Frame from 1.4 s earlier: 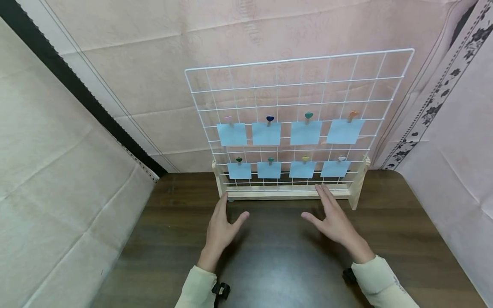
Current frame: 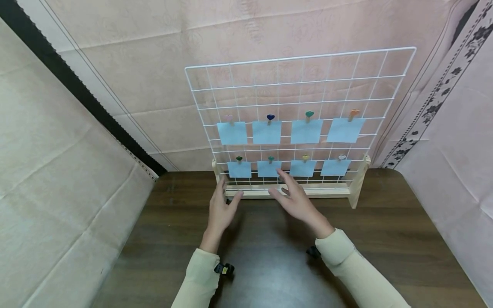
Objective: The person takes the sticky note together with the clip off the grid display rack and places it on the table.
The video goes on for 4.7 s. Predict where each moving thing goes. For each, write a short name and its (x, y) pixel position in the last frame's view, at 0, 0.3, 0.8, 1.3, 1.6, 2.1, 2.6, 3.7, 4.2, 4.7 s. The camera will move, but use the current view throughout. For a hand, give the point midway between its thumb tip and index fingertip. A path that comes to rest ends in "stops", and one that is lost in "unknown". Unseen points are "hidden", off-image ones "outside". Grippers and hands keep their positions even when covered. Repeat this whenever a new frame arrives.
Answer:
light blue sticky note: (240, 169) (240, 169) (240, 169) (240, 169) (240, 169) (240, 169) (237, 170) (234, 172) (230, 175) (232, 181)
dark green heart clip: (240, 159) (240, 159) (240, 159) (240, 159) (240, 159) (239, 159) (239, 160) (241, 157) (248, 159) (260, 163)
left hand: (230, 183) (230, 180) (228, 175) (226, 175) (226, 173) (228, 171) (230, 171) (224, 175) (221, 178) (221, 182)
right hand: (271, 179) (263, 175) (252, 167) (243, 163) (240, 160) (236, 156) (234, 156) (236, 155) (243, 157) (256, 160)

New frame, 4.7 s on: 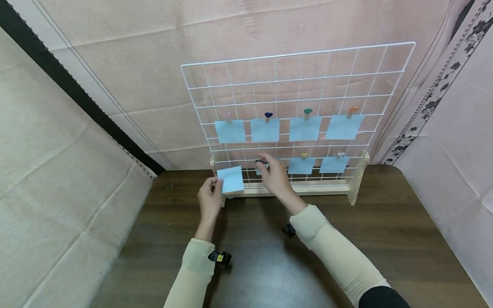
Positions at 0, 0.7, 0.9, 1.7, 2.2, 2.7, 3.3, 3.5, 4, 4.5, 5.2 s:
light blue sticky note: (230, 180) (226, 187) (225, 189) (220, 202) (220, 208) (220, 215) (219, 220) stops
dark green heart clip: (258, 162) (281, 170) (286, 172) (304, 187) (314, 201) (321, 210) (325, 219) (326, 220) (327, 221) stops
left hand: (219, 180) (215, 188) (214, 190) (209, 201) (209, 206) (210, 212) (209, 217) (209, 218) (209, 218) (208, 219) (216, 207)
right hand: (254, 159) (277, 169) (283, 171) (302, 184) (314, 194) (320, 203) (322, 213) (323, 215) (324, 216) (324, 213) (309, 198)

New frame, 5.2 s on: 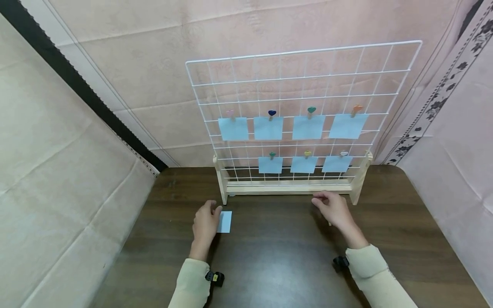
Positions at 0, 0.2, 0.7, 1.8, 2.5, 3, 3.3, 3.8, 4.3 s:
left hand: (217, 204) (223, 201) (239, 192) (257, 174) (259, 167) (259, 168) (258, 167) (255, 169) (254, 174)
right hand: (311, 197) (305, 193) (291, 181) (274, 155) (269, 153) (268, 153) (268, 152) (270, 152) (275, 155)

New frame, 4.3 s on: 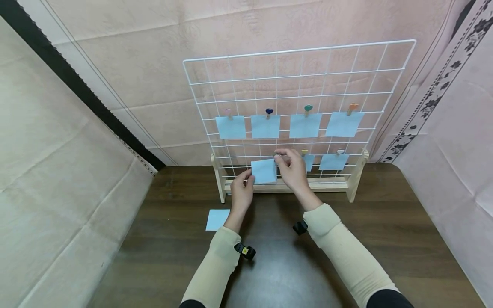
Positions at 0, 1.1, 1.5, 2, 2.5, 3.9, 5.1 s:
light blue sticky note: (263, 171) (251, 181) (250, 186) (247, 192) (249, 196) (247, 214) (246, 219)
teal heart clip: (277, 156) (297, 163) (307, 167) (319, 176) (327, 180) (337, 204) (337, 215)
left hand: (252, 172) (240, 184) (238, 188) (236, 195) (237, 198) (235, 212) (237, 220)
right hand: (273, 153) (294, 161) (305, 165) (317, 171) (326, 176) (336, 198) (335, 211)

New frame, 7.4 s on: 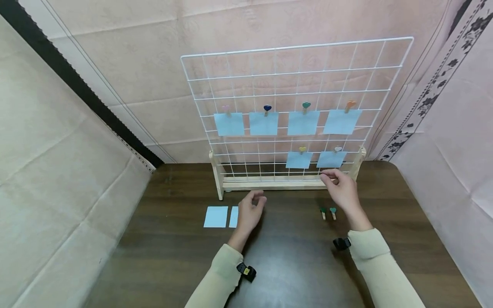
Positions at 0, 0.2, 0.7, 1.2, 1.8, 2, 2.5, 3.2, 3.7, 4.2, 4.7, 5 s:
light blue sticky note: (299, 160) (299, 160) (299, 160) (299, 160) (299, 160) (299, 160) (298, 162) (295, 167) (290, 171) (284, 175) (276, 183) (275, 187)
yellow heart clip: (302, 150) (302, 150) (302, 150) (302, 150) (302, 150) (301, 149) (301, 150) (305, 150) (311, 154) (314, 158) (324, 167) (330, 172)
left hand: (263, 195) (267, 190) (277, 180) (282, 171) (285, 162) (287, 162) (288, 162) (284, 167) (278, 171) (273, 176) (265, 184) (265, 188)
right hand: (320, 174) (317, 169) (312, 156) (308, 150) (302, 145) (299, 146) (299, 148) (303, 147) (309, 150) (312, 155) (323, 164) (329, 169)

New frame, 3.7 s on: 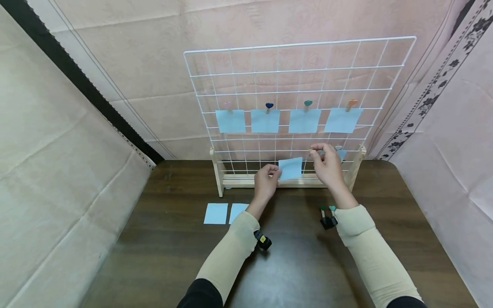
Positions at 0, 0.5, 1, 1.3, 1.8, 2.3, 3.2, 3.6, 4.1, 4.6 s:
light blue sticky note: (290, 169) (284, 173) (276, 181) (275, 185) (275, 192) (274, 200) (273, 212) (271, 213) (267, 215) (265, 214)
yellow heart clip: (311, 152) (314, 157) (324, 166) (330, 171) (334, 179) (337, 186) (338, 200) (341, 206) (342, 210) (342, 211)
left hand: (278, 169) (273, 174) (266, 181) (265, 186) (264, 192) (263, 198) (261, 207) (262, 210) (260, 214) (259, 213)
right hand: (309, 148) (313, 153) (324, 162) (330, 167) (333, 175) (337, 181) (337, 196) (339, 201) (341, 206) (341, 207)

